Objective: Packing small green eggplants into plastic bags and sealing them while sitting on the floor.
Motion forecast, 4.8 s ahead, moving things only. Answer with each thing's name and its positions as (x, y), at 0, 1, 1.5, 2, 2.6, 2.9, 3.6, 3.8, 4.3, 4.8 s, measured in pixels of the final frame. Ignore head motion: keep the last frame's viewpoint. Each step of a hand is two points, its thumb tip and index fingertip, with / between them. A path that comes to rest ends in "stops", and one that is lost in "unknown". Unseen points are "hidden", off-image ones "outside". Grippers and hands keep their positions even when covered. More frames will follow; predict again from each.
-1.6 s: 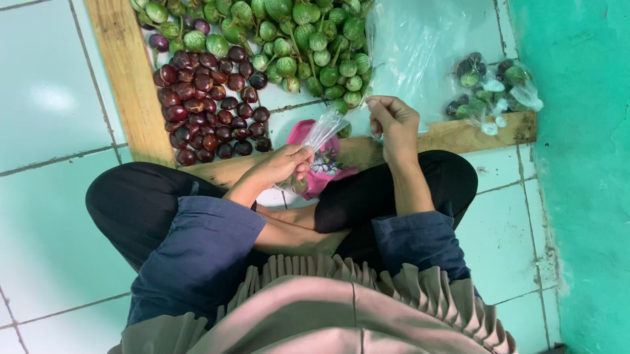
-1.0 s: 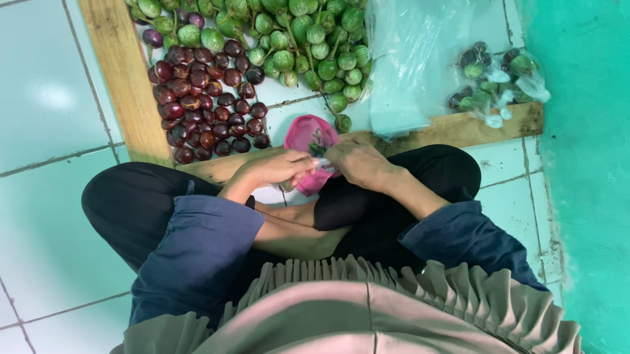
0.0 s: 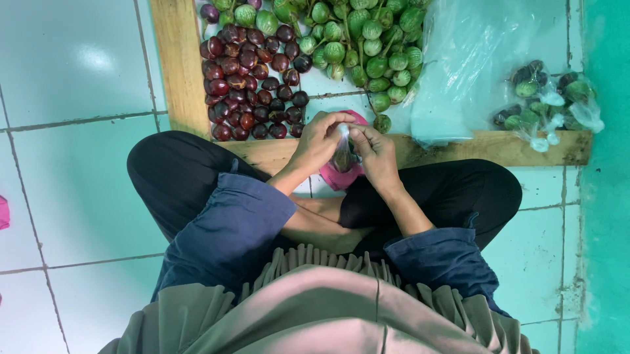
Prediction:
clear plastic bag filled with eggplants: (343, 155) (339, 159) (333, 162) (333, 163) (338, 163) (341, 162) (450, 134) (499, 132) (531, 127) (550, 112)
left hand: (345, 125)/(354, 117) (347, 136)/(336, 131) (342, 133)/(341, 133) (340, 140)/(342, 134) (344, 134)/(345, 126) (344, 136)/(348, 126) (435, 147)/(431, 124) (467, 136)/(462, 120) (517, 130)/(507, 118) (523, 126)/(510, 106)
right hand: (352, 129)/(345, 126) (347, 138)/(345, 134) (344, 139)/(348, 128) (344, 143)/(355, 111) (337, 138)/(342, 129) (343, 135)/(348, 128) (485, 112)/(493, 108) (577, 125)/(570, 121) (561, 151)/(559, 151) (581, 109)/(586, 115)

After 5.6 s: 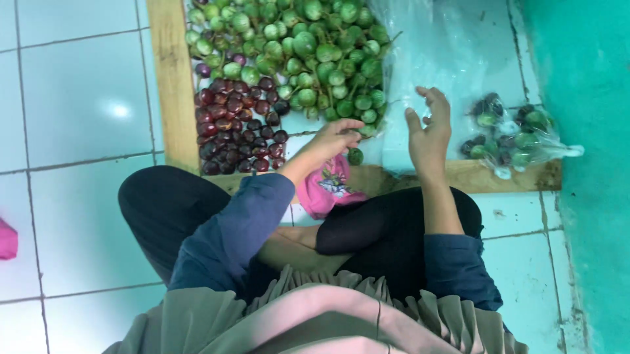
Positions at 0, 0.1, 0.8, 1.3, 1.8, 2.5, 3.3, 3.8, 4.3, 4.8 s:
pink printed cloth: (327, 185) (327, 185) (317, 183) (321, 185) (317, 180) (318, 182) (316, 179) (322, 186) (339, 180) (341, 182)
small dark purple round fruit: hidden hidden hidden hidden (309, 163) (321, 162) hidden hidden (329, 149) (416, 109)
left hand: (358, 137)/(362, 125) (317, 133)/(325, 123) (289, 120)/(287, 104) (292, 115)/(286, 105) (311, 156)/(312, 153) (320, 159)/(327, 161) (320, 165)/(328, 162) (320, 166)/(323, 162) (337, 157)/(331, 131) (374, 147)/(379, 120)
right hand: (411, 111)/(418, 89) (369, 123)/(369, 104) (318, 182)/(325, 164) (326, 181)/(330, 177) (331, 170)/(334, 167) (311, 171)/(318, 158) (320, 169)/(321, 156) (320, 171)/(330, 168) (341, 153)/(353, 143) (408, 108)/(419, 109)

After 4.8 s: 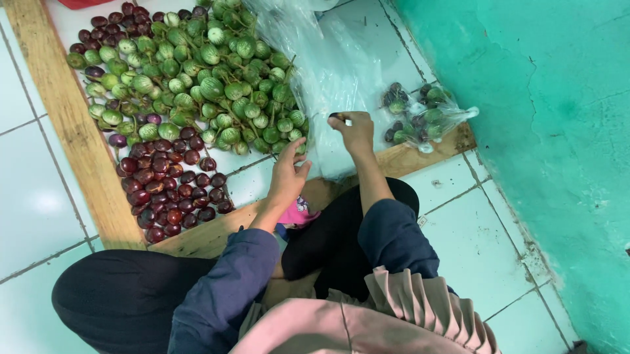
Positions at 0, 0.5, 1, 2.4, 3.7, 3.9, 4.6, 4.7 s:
pink printed cloth: (297, 212) (297, 212) (297, 212) (297, 212) (297, 212) (297, 212) (289, 204) (293, 200)
small dark purple round fruit: (336, 117) (319, 116) (273, 186) (205, 169) (210, 235) (224, 221) (243, 186) (243, 186)
small clear plastic bag: hidden hidden (238, 187) (223, 199) (223, 200) (230, 173) (244, 135) (244, 135)
left hand: (308, 163)/(304, 137) (275, 164)/(276, 154) (220, 162)/(229, 159) (224, 185)/(224, 185) (199, 166)/(214, 163) (188, 154)/(197, 147) (225, 165)/(225, 152) (227, 164)/(224, 153)
right hand: (328, 118)/(339, 115) (314, 120)/(320, 115) (272, 194)/(265, 183) (210, 176)/(201, 151) (222, 165)/(217, 162) (241, 131)/(239, 131) (283, 173)/(284, 169) (284, 196)/(294, 178)

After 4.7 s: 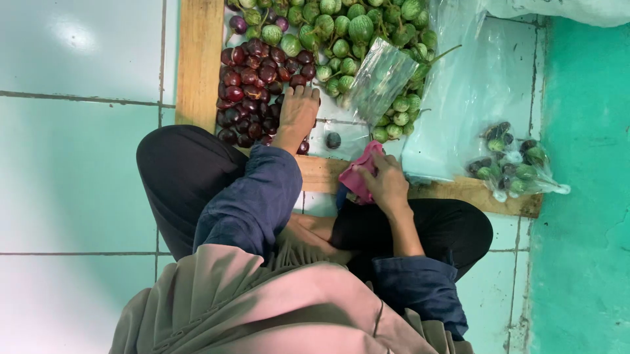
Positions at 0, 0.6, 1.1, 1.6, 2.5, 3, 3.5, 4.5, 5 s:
pink printed cloth: (361, 174) (367, 170) (355, 161) (372, 170) (361, 165) (359, 157) (361, 166) (362, 174) (362, 174)
small clear plastic bag: (368, 95) (368, 95) (368, 95) (368, 95) (368, 95) (368, 95) (368, 95) (368, 95) (352, 94)
small dark purple round fruit: hidden (345, 150) (355, 157) (366, 164) hidden hidden hidden (353, 103) (375, 85)
left hand: (311, 106)/(315, 93) (348, 144)/(346, 147) (357, 155)/(358, 154) (365, 155)/(366, 155) (355, 155)/(361, 153) (359, 150)/(360, 151) (360, 153)/(360, 154) (341, 117)/(347, 90) (321, 88)/(323, 75)
right hand: (358, 167)/(371, 155) (388, 159)/(383, 159) (361, 162)/(356, 148) (388, 152)/(383, 147) (365, 163)/(358, 155) (354, 161)/(369, 141) (358, 162)/(367, 151) (350, 104)/(354, 97) (373, 84)/(376, 81)

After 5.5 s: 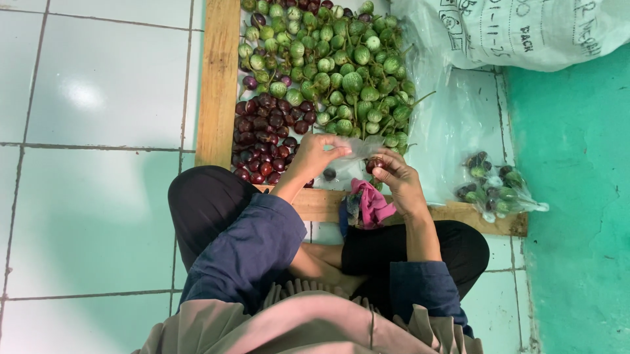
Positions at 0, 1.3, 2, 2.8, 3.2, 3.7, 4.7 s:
small clear plastic bag: (346, 161) (346, 168) (349, 165) (349, 148) (342, 126) (337, 117) (337, 117)
small dark purple round fruit: (374, 165) (367, 150) (354, 160) (340, 170) (339, 164) stops
small green eggplant: (376, 183) (376, 183) (376, 183) (376, 183) (376, 183) (374, 176) (345, 184)
left hand: (351, 149)/(346, 154) (358, 159)/(350, 156) (355, 146)/(362, 143) (343, 133)/(349, 129) (327, 132)/(318, 117) (334, 154)/(338, 144) (344, 194)/(340, 165)
right hand: (373, 169)/(374, 156) (385, 154)/(369, 140) (392, 155)/(371, 159) (402, 144)/(400, 130) (385, 184)/(385, 179) (369, 182)/(376, 166) (383, 184)/(377, 185)

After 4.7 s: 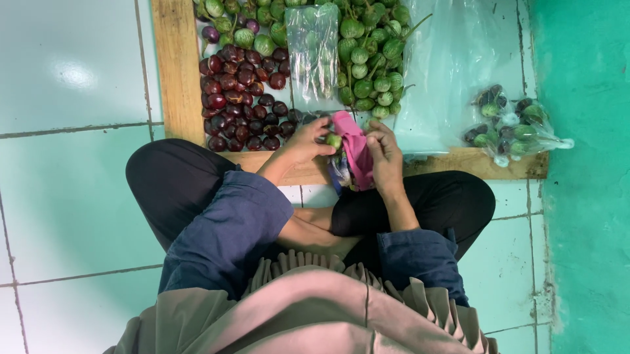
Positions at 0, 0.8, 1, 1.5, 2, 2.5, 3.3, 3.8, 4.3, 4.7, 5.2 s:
pink printed cloth: (353, 149) (347, 167) (332, 174) (347, 164) (351, 157) (357, 166) (337, 173) (334, 182) (336, 174) stops
small clear plastic bag: (314, 63) (314, 63) (314, 63) (314, 63) (314, 63) (314, 63) (314, 63) (317, 65) (330, 96) (324, 95) (321, 102)
small green eggplant: (334, 141) (333, 141) (328, 150) (337, 144) (334, 142) (339, 159) (318, 154) (315, 167) (356, 80) (329, 69) hidden
left hand: (333, 152)/(329, 119) (333, 133)/(331, 130) (332, 136)/(331, 143) (337, 131)/(350, 129) (347, 151)/(341, 140) (346, 174)/(337, 168) (308, 41)/(303, 19) (310, 24)/(305, 13) (323, 91)/(327, 93) (324, 90)/(331, 91) (325, 93)/(337, 86)
right hand: (372, 136)/(366, 138) (345, 146)/(346, 132) (326, 159)/(330, 132) (340, 152)/(349, 135) (357, 141)/(359, 124) (360, 141)/(372, 127) (339, 138)/(332, 145) (328, 152)/(321, 156) (398, 71)/(386, 66) (356, 61)/(348, 59) (325, 71)/(321, 67)

